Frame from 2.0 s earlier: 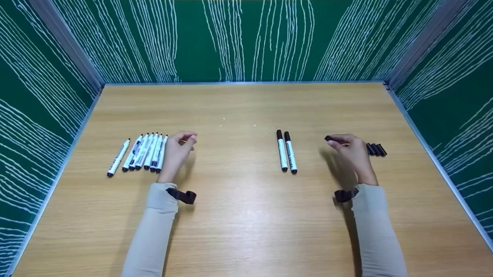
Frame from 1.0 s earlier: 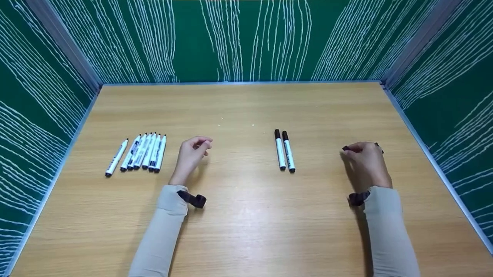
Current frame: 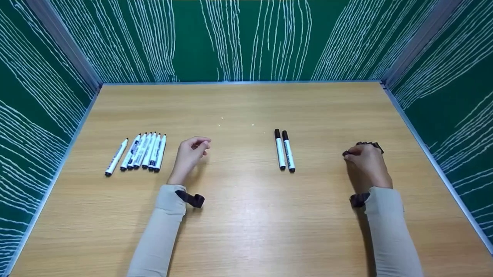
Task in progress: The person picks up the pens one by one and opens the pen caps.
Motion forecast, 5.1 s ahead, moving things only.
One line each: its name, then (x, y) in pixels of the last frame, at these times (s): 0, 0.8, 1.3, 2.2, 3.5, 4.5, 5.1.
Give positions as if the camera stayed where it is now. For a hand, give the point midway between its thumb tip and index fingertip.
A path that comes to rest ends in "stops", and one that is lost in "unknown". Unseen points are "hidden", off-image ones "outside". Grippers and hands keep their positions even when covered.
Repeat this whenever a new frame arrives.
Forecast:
white marker pen: (280, 153) (280, 153) (280, 153) (280, 153) (276, 154) (264, 143) (252, 135)
black pen cap: (277, 133) (277, 133) (277, 133) (277, 133) (277, 134) (278, 130) (269, 123)
left hand: (219, 141) (235, 136) (253, 135) (285, 137) (287, 150) (277, 143) (265, 133)
right hand: (355, 154) (356, 143) (347, 137) (334, 133) (333, 134) (330, 137) (324, 139)

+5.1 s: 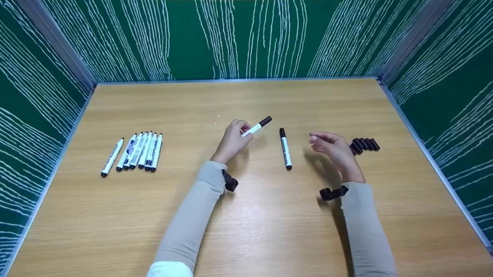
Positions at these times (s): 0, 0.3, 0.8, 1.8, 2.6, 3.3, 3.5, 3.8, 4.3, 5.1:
white marker pen: (248, 133) (242, 131) (241, 134) (235, 140) stops
black pen cap: (266, 121) (260, 120) (263, 129) (257, 137) (258, 138) stops
left hand: (262, 131) (257, 128) (257, 132) (250, 138) stops
right hand: (321, 135) (315, 136) (302, 135) (267, 137) stops

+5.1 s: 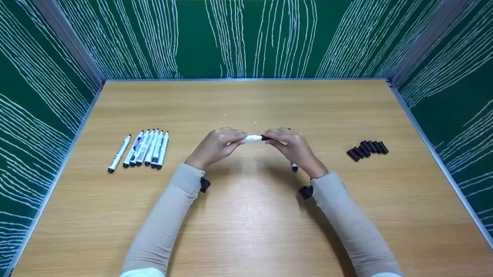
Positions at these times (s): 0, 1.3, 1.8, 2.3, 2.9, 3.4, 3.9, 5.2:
white marker pen: (244, 139) (208, 130) (189, 130) (175, 139) (170, 144) (169, 147) (169, 148) hidden
black pen cap: (267, 138) (270, 139) (271, 139) (271, 141) (272, 142) (272, 144) (272, 144) (289, 137)
left hand: (256, 138) (222, 125) (202, 127) (188, 132) (182, 137) (178, 142) (177, 144) (192, 129)
right hand: (274, 138) (277, 139) (278, 140) (278, 141) (278, 143) (278, 144) (279, 144) (297, 135)

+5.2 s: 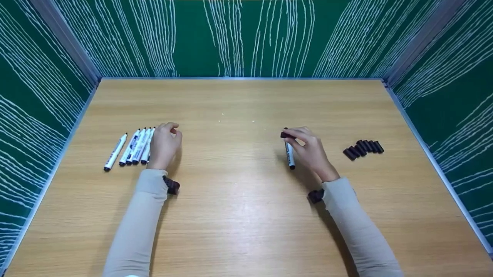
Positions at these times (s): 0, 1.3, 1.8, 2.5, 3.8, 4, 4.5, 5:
black pen cap: (287, 135) (341, 142) (346, 150) (345, 156) stops
left hand: (189, 127) (229, 130) (235, 132) (234, 133) (267, 134) (276, 134) (294, 138) (299, 143)
right hand: (294, 134) (349, 141) (355, 151) (354, 155) (354, 143) (352, 141) (347, 138) (346, 137)

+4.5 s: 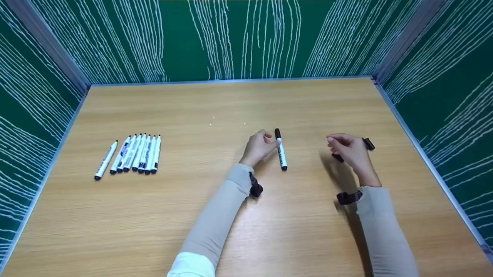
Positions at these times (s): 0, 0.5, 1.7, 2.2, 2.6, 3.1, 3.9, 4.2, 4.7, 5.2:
white marker pen: (281, 153) (281, 153) (270, 147) (262, 144) (254, 139) (245, 138) (234, 141) stops
black pen cap: (277, 133) (277, 133) (283, 136) (278, 133) (271, 130) (264, 130) (255, 138) (254, 140) stops
left hand: (286, 138) (291, 143) (285, 145) (279, 140) (271, 136) (264, 134) (254, 139) stops
right hand: (337, 136) (337, 136) (330, 141) (324, 142) (318, 142) (304, 140) (272, 136) (264, 138) (258, 140) (258, 139)

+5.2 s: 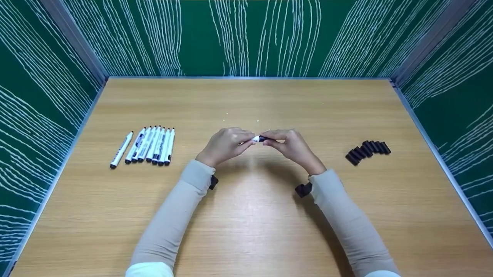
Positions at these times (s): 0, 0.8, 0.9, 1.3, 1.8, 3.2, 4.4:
white marker pen: (246, 140) (245, 140) (246, 141) (246, 140) (240, 136) (154, 121) (126, 141)
black pen cap: (266, 138) (265, 139) (265, 139) (269, 137) (271, 136) (276, 136) (276, 139)
left hand: (266, 139) (266, 138) (266, 139) (264, 138) (257, 134) (170, 114) (141, 132)
right hand: (272, 137) (272, 138) (272, 138) (276, 137) (277, 136) (282, 134) (283, 138)

